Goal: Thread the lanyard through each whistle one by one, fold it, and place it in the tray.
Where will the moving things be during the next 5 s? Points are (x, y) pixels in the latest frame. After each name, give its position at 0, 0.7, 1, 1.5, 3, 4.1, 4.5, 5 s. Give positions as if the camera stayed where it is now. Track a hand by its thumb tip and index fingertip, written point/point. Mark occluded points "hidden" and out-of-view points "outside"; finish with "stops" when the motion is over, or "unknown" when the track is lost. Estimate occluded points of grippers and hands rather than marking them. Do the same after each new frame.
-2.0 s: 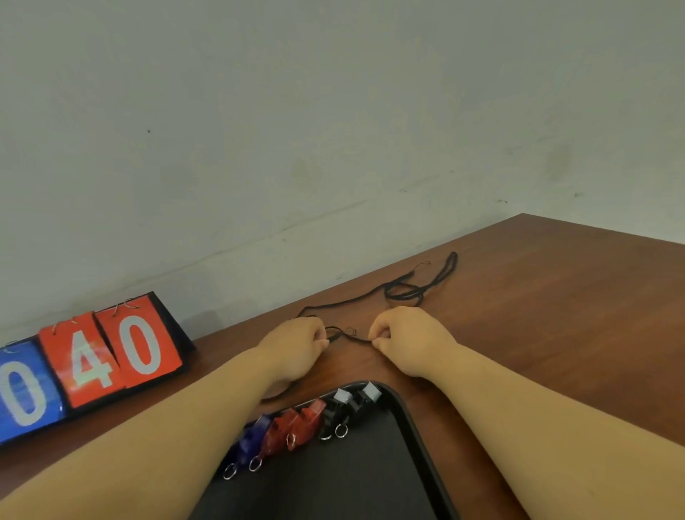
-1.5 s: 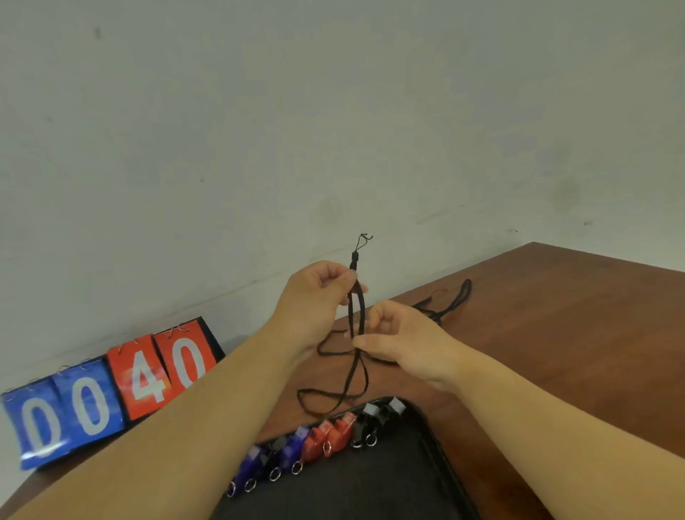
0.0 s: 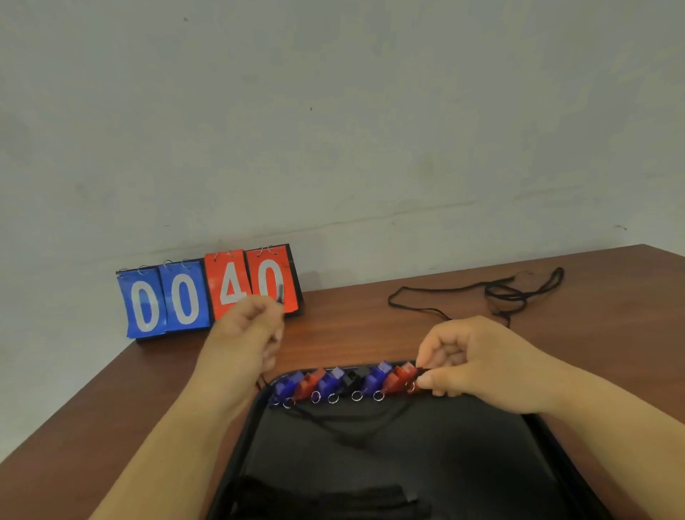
black lanyard: (337, 420) (374, 435) (372, 419) (380, 429) (331, 462) (338, 489) (329, 485) hidden
left hand: (281, 307)/(285, 326) (379, 391)/(378, 400) (365, 375)/(365, 388) (372, 373)/(375, 388) (263, 455)/(270, 456) (291, 481)/(295, 476) (324, 429)/(330, 422) (446, 330)/(455, 298)
right hand: (421, 382)/(421, 370) (401, 395)/(396, 382) (411, 366)/(408, 363) (401, 401)/(387, 358) (387, 453)/(388, 457) (386, 468)/(377, 474) (396, 431)/(389, 427) (502, 329)/(491, 300)

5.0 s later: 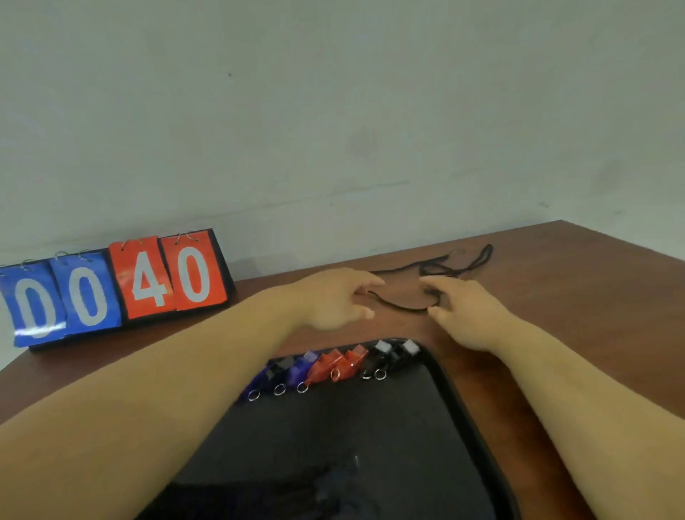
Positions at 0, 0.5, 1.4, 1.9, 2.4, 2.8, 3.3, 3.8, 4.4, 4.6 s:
black lanyard: (405, 295) (396, 291) (325, 277) (281, 298) (252, 329) (253, 331) (244, 329) (239, 318) (228, 421) (243, 436)
left hand: (374, 312)/(384, 279) (366, 286)/(366, 295) (207, 263)/(207, 266) (129, 274)/(136, 281) (101, 318)/(103, 331) (112, 321)/(111, 341) (77, 311)/(91, 325) (72, 299)/(76, 286) (121, 307)/(143, 291) (158, 320)/(176, 311)
right hand: (430, 308)/(420, 279) (427, 295)/(410, 291) (436, 271)/(431, 269) (399, 282)/(394, 278) (382, 311)/(364, 312) (374, 312)/(373, 309) (377, 309)/(375, 311) (367, 317)/(365, 317) (336, 352)/(335, 353) (331, 360)/(332, 363)

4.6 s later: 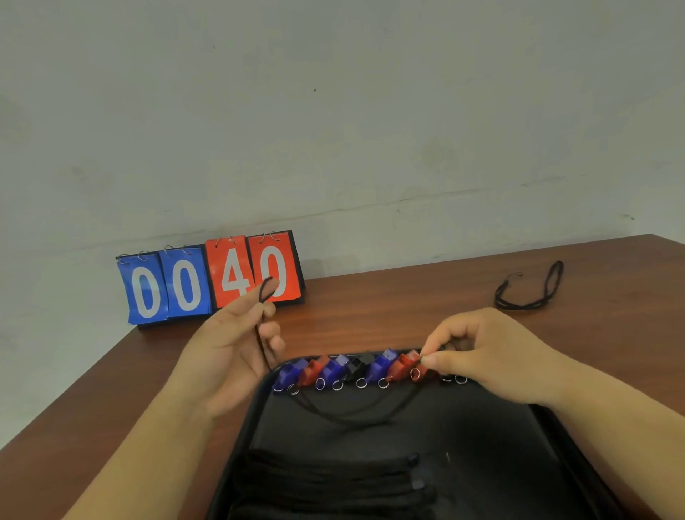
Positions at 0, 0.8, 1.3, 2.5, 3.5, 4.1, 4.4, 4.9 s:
black lanyard: (342, 420) (386, 416) (393, 413) (342, 427) (347, 451) (351, 458) (344, 460) hidden
left hand: (267, 310)/(283, 303) (364, 402)/(357, 393) (376, 407)/(371, 401) (283, 414)/(289, 407) (305, 454)/(304, 454) (313, 453)/(316, 452) (320, 442)/(327, 440) (465, 331)/(466, 303)
right hand: (422, 359)/(424, 362) (403, 399)/(385, 362) (398, 393)/(399, 391) (401, 410)/(397, 399) (395, 439)/(386, 445) (398, 445)/(386, 446) (401, 434)/(390, 428) (529, 320)/(517, 294)

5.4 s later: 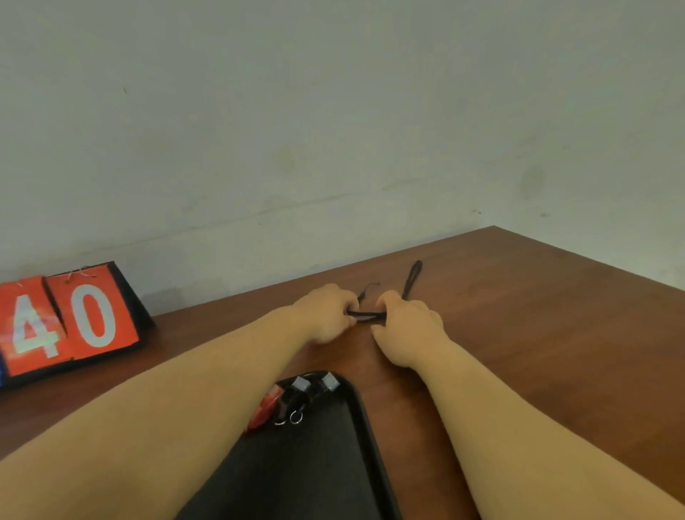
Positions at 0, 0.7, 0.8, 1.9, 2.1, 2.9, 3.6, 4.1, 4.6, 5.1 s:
black lanyard: (372, 315) (197, 321) (134, 375) (118, 398) (118, 396) (106, 394) (49, 439) outside outside outside
left hand: (355, 318)/(355, 318) (135, 316)/(143, 325) (46, 370)/(71, 364) outside outside outside outside (35, 425)/(43, 421) (113, 461)/(115, 468) (102, 457)/(105, 458)
right hand: (375, 323)/(379, 309) (278, 325)/(274, 325) (251, 355)/(246, 356) (271, 372)/(267, 371) (272, 368)/(268, 367) (272, 362)/(271, 358) (241, 404)/(238, 409) (204, 429)/(200, 433) (159, 495)/(143, 437) (180, 443)/(164, 426)

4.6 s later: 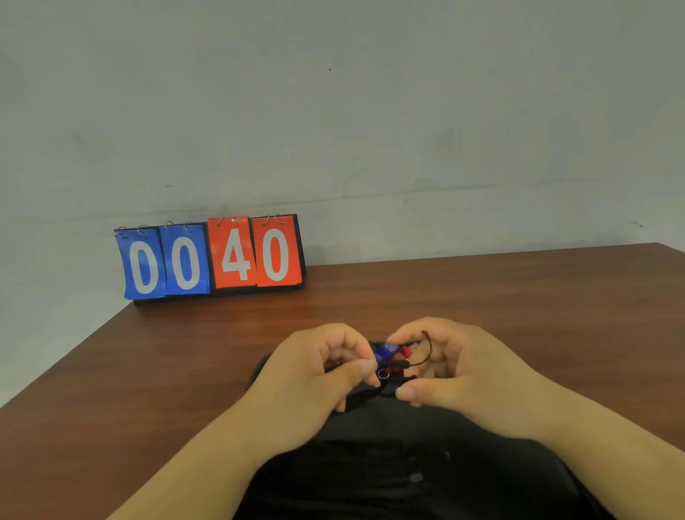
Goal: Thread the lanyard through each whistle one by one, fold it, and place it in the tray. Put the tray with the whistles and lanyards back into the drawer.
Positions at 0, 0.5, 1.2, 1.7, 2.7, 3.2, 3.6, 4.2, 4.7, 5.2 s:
black lanyard: (375, 391) (375, 398) (382, 401) (357, 354) (352, 425) (336, 436) (336, 436) hidden hidden hidden
black plastic tray with whistles and lanyards: (410, 440) (410, 440) (410, 440) (410, 440) (410, 440) (410, 440) (410, 440) (393, 464) outside hidden
left hand: (365, 359)/(372, 363) (353, 354)/(357, 355) (365, 356)/(368, 362) (300, 349)/(303, 347) (325, 406)/(326, 413) (297, 392)/(306, 400) (272, 376)/(291, 374) (246, 397)/(251, 373) (155, 488)/(175, 438) unknown
right hand: (399, 393)/(387, 348) (412, 360)/(408, 344) (403, 391)/(395, 363) (419, 359)/(422, 361) (391, 422)/(386, 427) (402, 415)/(393, 410) (471, 412)/(464, 377) (499, 451)/(500, 400) outside/(518, 482) unknown

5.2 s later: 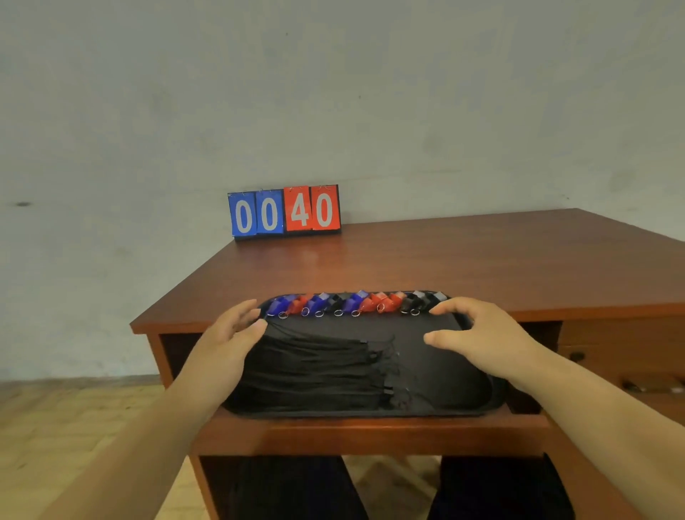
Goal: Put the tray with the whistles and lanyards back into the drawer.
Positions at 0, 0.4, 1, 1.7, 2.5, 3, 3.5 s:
black plastic tray with whistles and lanyards: (364, 356) (358, 410) (361, 396) (359, 384) (361, 371) (361, 361) (361, 356)
wooden sliding drawer: (375, 431) (375, 431) (375, 431) (375, 431) (356, 427) (359, 417) (366, 407)
left hand: (260, 315)/(258, 294) (265, 385)/(257, 352) (295, 373)/(284, 346) (306, 431)/(300, 360) (312, 382)/(297, 342) (323, 379)/(299, 339) (343, 285)/(324, 248)
right hand: (423, 333)/(428, 310) (422, 384)/(426, 356) (406, 381)/(409, 357) (408, 432)/(404, 373) (400, 383)/(413, 360) (398, 375)/(415, 348) (370, 279)/(380, 247)

